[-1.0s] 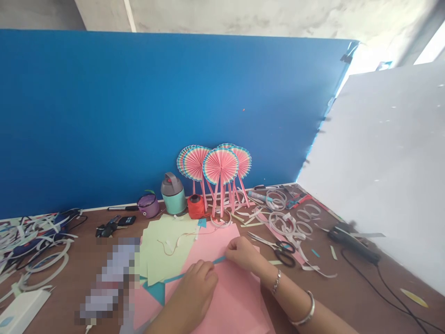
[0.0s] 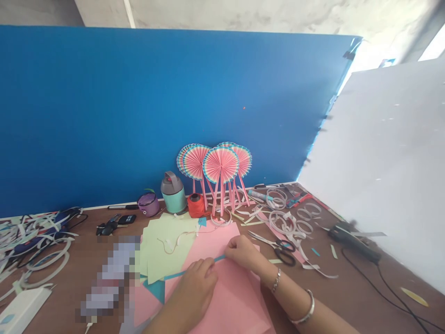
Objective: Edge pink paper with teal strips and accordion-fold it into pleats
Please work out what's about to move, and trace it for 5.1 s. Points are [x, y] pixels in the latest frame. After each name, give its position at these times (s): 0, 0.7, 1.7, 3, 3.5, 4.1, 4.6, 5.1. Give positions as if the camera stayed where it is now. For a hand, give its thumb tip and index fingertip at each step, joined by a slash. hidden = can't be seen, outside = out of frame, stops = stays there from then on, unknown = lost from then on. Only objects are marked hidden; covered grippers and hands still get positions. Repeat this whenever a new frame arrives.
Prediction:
teal paper strip: [220, 258] [220, 258] [222, 258] [226, 256] [226, 255] [226, 254] [225, 252] [228, 251]
right hand: [230, 255]/[234, 257] [231, 255]/[233, 257] [232, 254]/[233, 258] [238, 251]/[243, 256] [239, 251]/[240, 254] [240, 250]/[242, 254] [250, 228]/[249, 234] [263, 223]/[257, 220]

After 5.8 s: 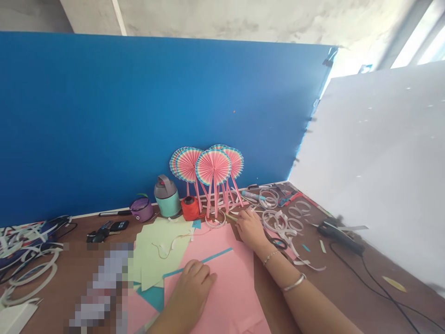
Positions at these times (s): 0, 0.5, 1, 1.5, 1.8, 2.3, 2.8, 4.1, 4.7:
teal paper strip: [221, 253] [222, 251] hidden hidden hidden hidden [210, 250] stops
long pale green paper strip: [233, 218] [233, 216] [205, 262] [205, 263] [200, 256] [194, 261] [200, 260] [200, 260] [201, 257]
left hand: [205, 283]/[218, 279] [206, 284]/[220, 278] [203, 265]/[211, 267] [200, 264]/[201, 274] [187, 260]/[187, 272] [168, 268]/[166, 276] [173, 266]/[172, 277] [173, 270]/[174, 282] [174, 262]/[176, 274]
right hand: [239, 222]/[238, 228] [239, 220]/[238, 225] [210, 259]/[208, 260] [214, 265]/[203, 260] [215, 249]/[218, 258] [220, 253]/[222, 260] [227, 251]/[226, 258] [227, 250]/[227, 255] [227, 245]/[228, 251]

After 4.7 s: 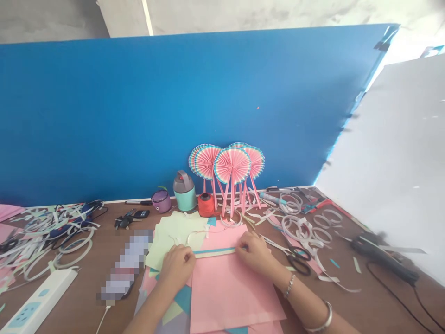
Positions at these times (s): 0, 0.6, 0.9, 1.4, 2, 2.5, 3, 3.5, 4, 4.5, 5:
teal paper strip: [225, 250] [225, 250] [225, 250] [225, 250] [225, 250] [225, 250] [225, 250] [225, 250] [225, 250] [225, 250] [239, 248]
left hand: [189, 255]/[190, 267] [188, 255]/[190, 264] [188, 256]/[190, 265] [189, 256]/[191, 265] [186, 253]/[189, 258] [202, 272]/[213, 259] [199, 274]/[212, 255] [205, 275]/[215, 254] [206, 274]/[218, 255] [207, 275]/[217, 255] [203, 275]/[212, 259]
right hand: [241, 247]/[242, 253] [241, 248]/[242, 255] [241, 248]/[243, 255] [241, 248]/[243, 256] [242, 248]/[243, 255] [241, 248]/[241, 255] [242, 249]/[242, 256] [241, 250]/[241, 255] [241, 249]/[241, 255] [245, 247]/[247, 252] [258, 229]/[258, 231]

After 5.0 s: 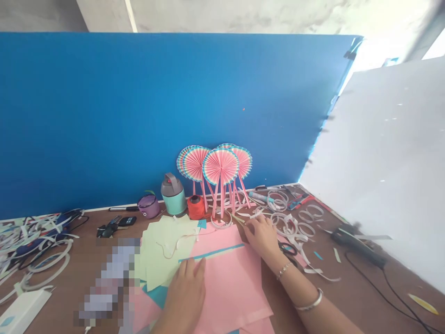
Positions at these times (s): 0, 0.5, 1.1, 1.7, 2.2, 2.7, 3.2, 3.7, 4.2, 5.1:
pink paper sheet: [222, 287] [220, 287] [224, 300] stops
teal paper strip: [229, 248] [225, 248] [220, 262] stops
long pale green paper strip: [212, 256] [211, 258] [168, 291] stops
short pale green paper strip: [240, 221] [243, 216] [225, 255] [223, 261] [223, 261] [223, 262] [223, 261] [223, 262] [224, 262] [226, 259]
left hand: [194, 279]/[204, 261] [193, 279]/[206, 264] [205, 293]/[221, 279] [206, 295]/[223, 276] [207, 295]/[223, 276] [207, 295]/[223, 276] [207, 295]/[223, 276] [208, 295]/[223, 276] [208, 294]/[224, 276] [210, 293]/[225, 282]
right hand: [248, 228]/[248, 229] [247, 227]/[247, 231] [231, 250]/[231, 256] [232, 255]/[222, 252] [233, 255]/[223, 252] [233, 256]/[223, 253] [232, 255]/[222, 253] [232, 255]/[223, 253] [232, 257]/[222, 253] [237, 251]/[232, 252]

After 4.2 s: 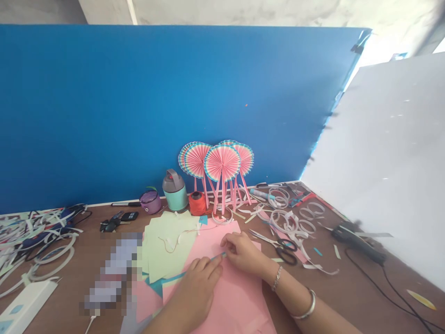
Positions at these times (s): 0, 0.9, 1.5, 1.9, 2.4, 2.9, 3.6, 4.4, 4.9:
pink paper sheet: [225, 295] [225, 295] [225, 295] [225, 295] [225, 295] [224, 294] [220, 285] [228, 282] [235, 282]
teal paper strip: [222, 255] [222, 255] [222, 255] [222, 255] [222, 255] [222, 253] [204, 249] [196, 256] [219, 285]
short pale green paper strip: [225, 257] [227, 254] [228, 253] [228, 253] [227, 254] [227, 253] [207, 248] [199, 255] hidden
left hand: [209, 288]/[224, 270] [210, 287]/[225, 276] [210, 288]/[225, 275] [211, 288]/[226, 273] [211, 288]/[225, 274] [211, 288]/[225, 273] [197, 284]/[211, 263] [215, 295]/[224, 274] [211, 282]/[217, 274]
right hand: [233, 252]/[223, 249] [238, 247]/[233, 247] [239, 246]/[236, 250] [239, 250]/[237, 256] [241, 251]/[239, 257] [244, 238]/[243, 244] [252, 225]/[243, 217] [256, 226]/[252, 223] [287, 212]/[286, 204]

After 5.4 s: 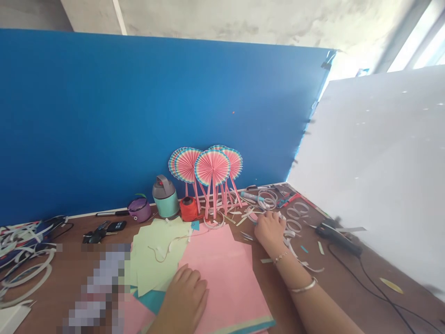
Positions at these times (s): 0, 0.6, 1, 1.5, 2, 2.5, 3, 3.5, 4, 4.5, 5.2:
pink paper sheet: [222, 285] [220, 300] stops
teal paper strip: [243, 330] hidden hidden hidden hidden outside stops
long pale green paper strip: [247, 325] outside stops
short teal paper strip: [246, 232] [210, 260] [199, 261] [201, 261] [195, 263] stops
left hand: [202, 288]/[207, 291] [199, 269]/[200, 263] [188, 259]/[190, 264] [196, 269]/[192, 261] [182, 260]/[184, 267] [179, 262]/[178, 269] stops
right hand: [262, 224]/[258, 224] [214, 260]/[215, 263] [212, 262]/[208, 265] [212, 259]/[207, 264] [211, 261]/[201, 265] [209, 258]/[202, 259] [210, 258]/[204, 254] [210, 258]/[204, 256] [212, 260]/[205, 254] stops

